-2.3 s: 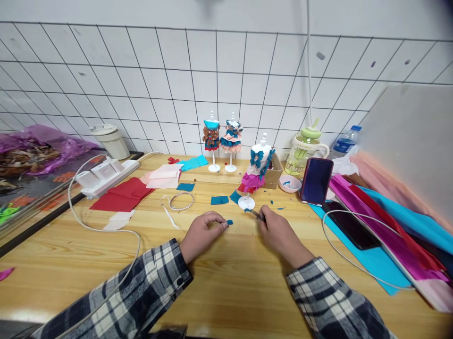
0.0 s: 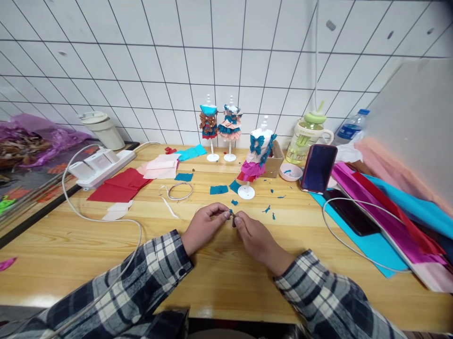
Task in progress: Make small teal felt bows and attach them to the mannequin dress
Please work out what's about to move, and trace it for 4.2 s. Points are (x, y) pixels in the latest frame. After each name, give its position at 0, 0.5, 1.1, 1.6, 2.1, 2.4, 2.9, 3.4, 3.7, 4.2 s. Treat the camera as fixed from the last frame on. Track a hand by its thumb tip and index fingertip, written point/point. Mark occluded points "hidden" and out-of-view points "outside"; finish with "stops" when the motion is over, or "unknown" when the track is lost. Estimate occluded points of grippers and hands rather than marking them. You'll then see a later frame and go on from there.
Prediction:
black thread snips: (234, 218) (234, 217) (246, 223) (248, 226) (246, 217) (253, 210) (251, 214) (249, 216) (250, 214) (235, 219)
small teal petal piece: (231, 212) (231, 213) (233, 218) (236, 228) (227, 236) (234, 220) (233, 222) (234, 220) (234, 218) (231, 211)
left hand: (231, 214)/(230, 216) (232, 216)/(231, 217) (235, 223)/(237, 219) (235, 232)/(236, 238) (231, 226)/(234, 237) (231, 220)/(233, 217) (233, 222)/(232, 225) (235, 221)/(235, 221) (234, 219)/(234, 222) (230, 212)/(229, 215)
right hand: (236, 219)/(235, 228) (235, 218)/(235, 229) (241, 207)/(237, 222) (241, 215)/(232, 226) (233, 228)/(233, 227) (237, 220)/(237, 218) (235, 222)/(235, 219) (236, 221)/(236, 221) (237, 219)/(238, 216) (237, 218)/(238, 228)

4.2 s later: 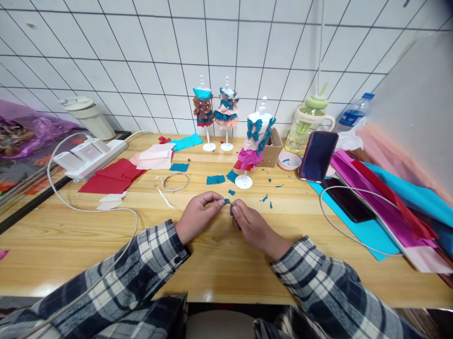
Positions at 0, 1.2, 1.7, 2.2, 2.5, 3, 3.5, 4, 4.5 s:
black thread snips: (231, 209) (241, 203) (245, 205) (260, 211) (270, 215) stops
small teal petal piece: (227, 201) (227, 201) (228, 207) (230, 209) (229, 210) (228, 208) (230, 204) (227, 204) (227, 200)
left hand: (226, 202)/(225, 205) (228, 204)/(229, 201) (230, 211)/(228, 196) (230, 211)/(231, 209) (230, 210)/(229, 211) (229, 207)/(227, 209) (230, 206)/(229, 204) (233, 212)/(232, 209) (229, 205)/(226, 206)
right hand: (233, 208)/(234, 218) (239, 205)/(239, 208) (237, 207)/(234, 204) (235, 209)/(234, 207) (233, 211)/(232, 210) (231, 213)/(231, 206) (233, 208)/(234, 207) stops

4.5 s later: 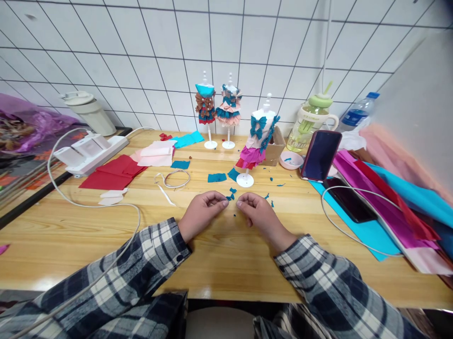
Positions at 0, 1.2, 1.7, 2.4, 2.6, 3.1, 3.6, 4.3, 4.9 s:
small teal petal piece: (229, 198) (225, 190) stops
left hand: (230, 202)/(228, 204) (220, 193)/(220, 183) (230, 202)/(228, 202) (231, 203)/(228, 205) (231, 203)/(229, 206) (232, 204)/(231, 207) (231, 202)/(229, 203) (229, 203)/(227, 205) (227, 203)/(225, 205)
right hand: (237, 202)/(238, 204) (236, 198)/(234, 199) (229, 204)/(228, 207) (232, 201)/(231, 197) (232, 201)/(232, 202) (231, 204)/(232, 201) (234, 196)/(237, 198) (232, 203)/(233, 203) (234, 205)/(232, 199)

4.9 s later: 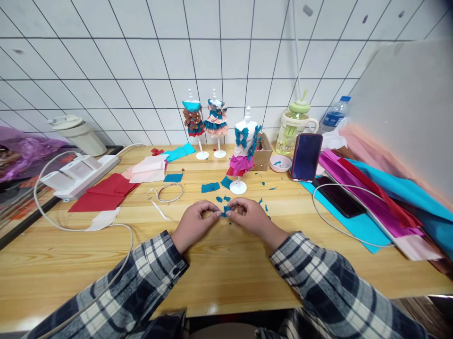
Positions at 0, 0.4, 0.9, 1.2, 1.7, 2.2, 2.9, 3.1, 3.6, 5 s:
black thread snips: hidden hidden (245, 208) (249, 204) (250, 202) (258, 197) (231, 213) (233, 214) (232, 217) (223, 208)
thin roll of double-sided tape: (171, 192) (171, 192) (172, 192) (170, 180) (168, 178) (193, 190) (217, 209) (219, 209) (216, 217) (213, 216)
left hand: (221, 213)/(220, 214) (189, 192)/(188, 192) (173, 195)/(171, 196) (168, 183)/(169, 182) (146, 176)/(155, 174) (195, 196)/(192, 177) (222, 221)/(216, 194) (221, 222)/(220, 198) (217, 218)/(220, 214) (213, 211)/(201, 213)
right hand: (229, 213)/(226, 208) (238, 214)/(234, 215) (248, 204)/(250, 202) (251, 205)/(251, 204) (244, 201)/(254, 204) (261, 200)/(251, 197) (224, 217)/(222, 212) (225, 218)/(225, 216) (232, 216)/(231, 217) (227, 213)/(226, 218)

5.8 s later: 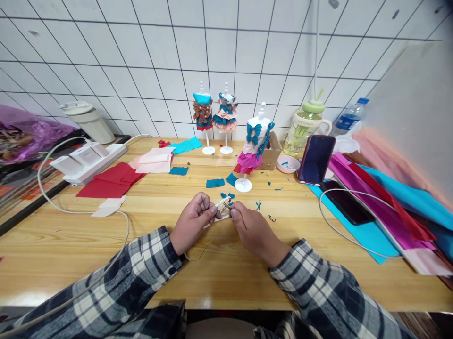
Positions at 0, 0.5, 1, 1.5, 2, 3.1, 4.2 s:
black thread snips: (229, 205) (228, 207) (228, 206) (238, 200) (254, 202) (253, 200) (274, 209)
thin roll of double-sided tape: (219, 210) (220, 210) (221, 210) (209, 201) (177, 187) (171, 187) (171, 187)
left hand: (220, 207)/(207, 210) (219, 208)/(207, 209) (222, 209)/(210, 211) (204, 197)/(202, 194) (185, 186)/(183, 182) (231, 206)/(237, 200) (231, 205)/(226, 204)
right hand: (233, 211)/(232, 218) (232, 212)/(232, 217) (230, 214)/(228, 216) (239, 206)/(239, 205) (255, 202)/(259, 205) (251, 200)/(249, 198) (234, 209)/(234, 208)

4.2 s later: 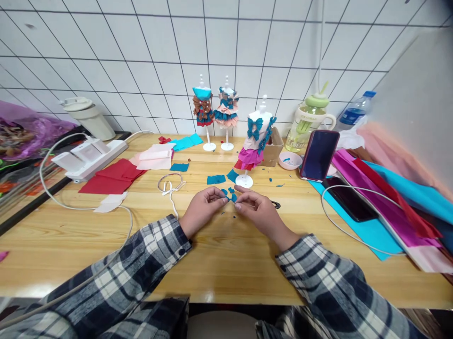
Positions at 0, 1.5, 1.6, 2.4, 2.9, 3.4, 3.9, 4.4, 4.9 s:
small teal petal piece: (234, 198) (231, 200) (230, 199) (232, 202) (233, 202) (234, 206) (238, 204) (237, 205) (236, 208)
left hand: (231, 201)/(226, 201) (229, 201)/(222, 190) (229, 201)/(221, 189) (231, 204)/(224, 192) (232, 203)/(224, 193) (232, 205)/(225, 194) (231, 207)/(233, 200) (232, 206)/(230, 207) (232, 207)/(231, 210)

